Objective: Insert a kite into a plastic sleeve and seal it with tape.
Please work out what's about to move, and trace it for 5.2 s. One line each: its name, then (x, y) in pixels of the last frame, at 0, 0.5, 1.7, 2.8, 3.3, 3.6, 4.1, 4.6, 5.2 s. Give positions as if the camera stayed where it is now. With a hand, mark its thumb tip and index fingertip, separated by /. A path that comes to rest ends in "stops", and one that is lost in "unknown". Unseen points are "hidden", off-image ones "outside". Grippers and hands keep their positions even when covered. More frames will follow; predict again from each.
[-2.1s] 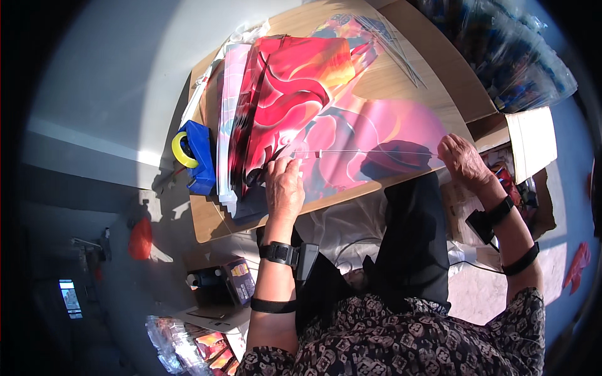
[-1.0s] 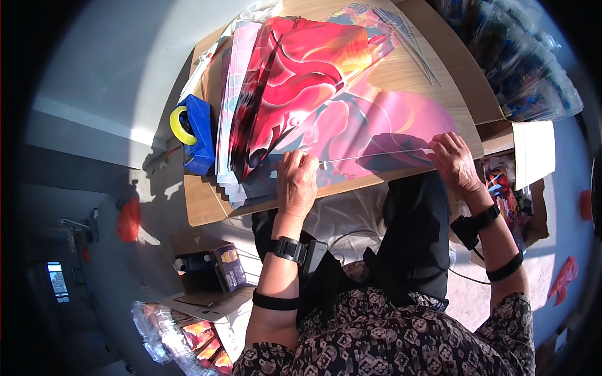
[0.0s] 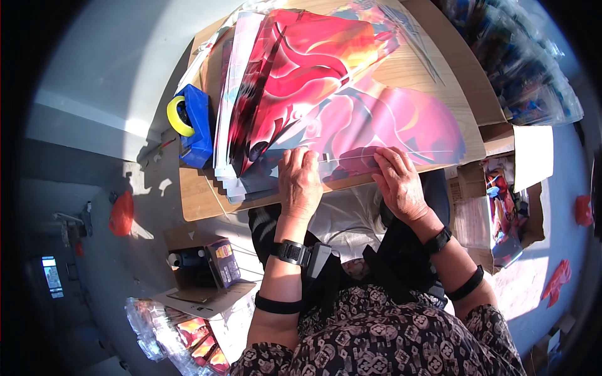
left hand: (314, 167)/(317, 155) (347, 192)/(331, 159) (340, 186)/(324, 156) (334, 161)/(334, 157) (330, 161)/(332, 158) (331, 161)/(332, 159) (330, 161)/(331, 158) (330, 162)/(331, 159) (315, 170)/(313, 157)

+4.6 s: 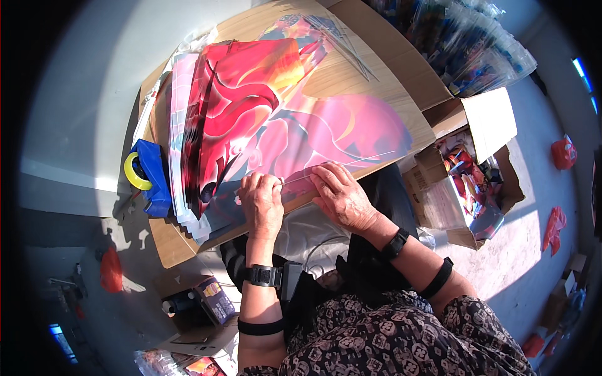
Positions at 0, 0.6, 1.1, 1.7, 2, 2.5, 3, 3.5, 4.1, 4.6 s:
thin white kite stick: (176, 244) (176, 244) (184, 243) (188, 267) (189, 268) (194, 271) (193, 270) (202, 257) (194, 243) (194, 243)
long strip of clear tape: hidden hidden hidden hidden hidden (159, 195) (203, 276) (212, 284) (202, 268) (214, 271)
left hand: (278, 186)/(278, 184) (264, 198)/(259, 187) (211, 252)/(212, 260) (229, 283)/(230, 285) (155, 216)/(156, 213) (151, 189)/(153, 195) (241, 321)/(243, 325) (249, 332)/(244, 335) (255, 330)/(251, 329) (266, 331)/(263, 330)

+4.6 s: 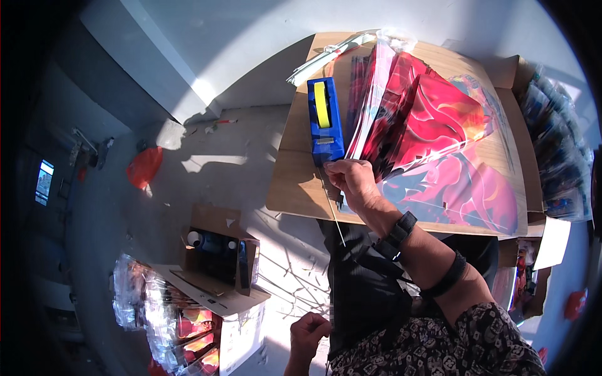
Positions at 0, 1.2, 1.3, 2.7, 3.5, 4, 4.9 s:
long strip of clear tape: (335, 244) (330, 246) (329, 246) (332, 240) (416, 245) (449, 235) (446, 216)
left hand: (331, 325)/(329, 323) (336, 323)/(334, 324) (335, 323)/(334, 324) (335, 324)/(334, 323) (339, 294)/(338, 292) (382, 231)/(380, 233) (383, 192)/(384, 193)
right hand: (328, 162)/(327, 165) (384, 269)/(367, 267) (381, 268)/(365, 266) (326, 146)/(327, 150) (493, 197)/(496, 199) (505, 241)/(505, 245) (500, 229)/(501, 232)

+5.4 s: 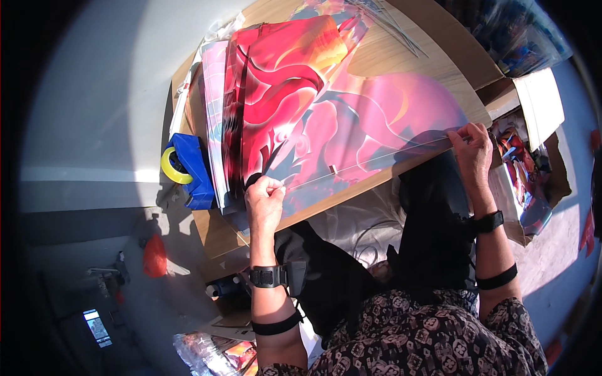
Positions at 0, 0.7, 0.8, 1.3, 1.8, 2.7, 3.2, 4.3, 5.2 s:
short piece of clear tape: hidden hidden hidden hidden hidden hidden (206, 201) (198, 203) (279, 183)
left hand: (281, 189)/(280, 187) (284, 187)/(280, 186) (284, 188)/(279, 186) (279, 194)/(271, 187) (295, 210)/(268, 192) (184, 196)/(186, 197) (212, 202)/(212, 208) (194, 204)/(189, 208) (283, 182)/(272, 180)
right hand: (452, 134)/(460, 137) (454, 133)/(462, 137) (453, 134)/(462, 138) (460, 133)/(470, 126) (445, 167)/(456, 122) (369, 143)/(370, 119) (368, 144)/(370, 123) (367, 146)/(373, 128) (364, 192)/(359, 161)

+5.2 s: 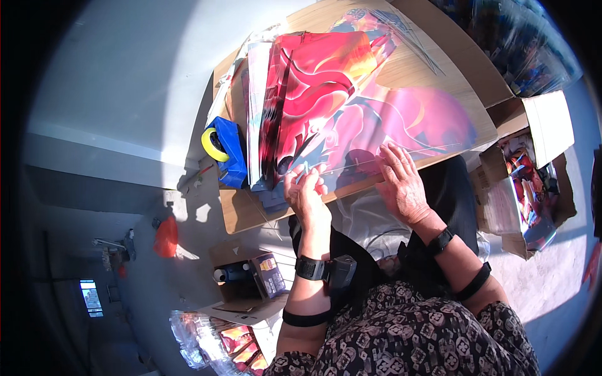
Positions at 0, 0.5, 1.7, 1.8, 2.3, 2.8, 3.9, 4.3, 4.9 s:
short piece of clear tape: (309, 169) (347, 161) (329, 162) (329, 162) (335, 163) (338, 164) hidden hidden hidden
left hand: (312, 168)/(302, 166) (350, 159)/(342, 156) (323, 160)/(335, 164) (326, 158)/(341, 167) (330, 156)/(343, 169) (334, 156)/(346, 167) (356, 188)/(334, 161) (348, 192)/(325, 164) (344, 184)/(326, 161)
right hand: (381, 187)/(379, 158) (384, 193)/(380, 162) (382, 188)/(372, 159) (383, 189)/(372, 158) (382, 193)/(363, 167) (372, 194)/(357, 169) (372, 202)/(371, 156) (463, 152)/(463, 140) (450, 128)/(455, 119)

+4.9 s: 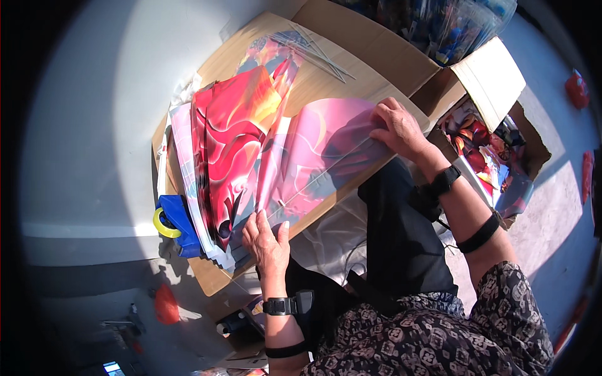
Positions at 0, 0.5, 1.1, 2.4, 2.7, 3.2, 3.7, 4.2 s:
pink and red printed kite sheet: (306, 155) (293, 151) (235, 135) (239, 133) stops
thin white kite stick: (313, 180) (307, 156) hidden hidden hidden hidden hidden hidden
thin white kite stick: hidden hidden (316, 57) (291, 168) (270, 175) (294, 203) (302, 198) (308, 195)
left hand: (286, 226)/(262, 211) (266, 211)/(260, 210) (222, 191)/(222, 199) (240, 186)/(227, 175) (301, 208)/(305, 202) (274, 224)/(275, 215) (305, 225)/(281, 208) (311, 223)/(286, 204)
right hand: (374, 133)/(376, 121) (354, 92)/(355, 103) (336, 76)/(339, 75) (337, 226)/(344, 229) (324, 242)/(330, 240) (331, 182)/(325, 175) (349, 169)/(345, 165) (364, 160)/(362, 157)

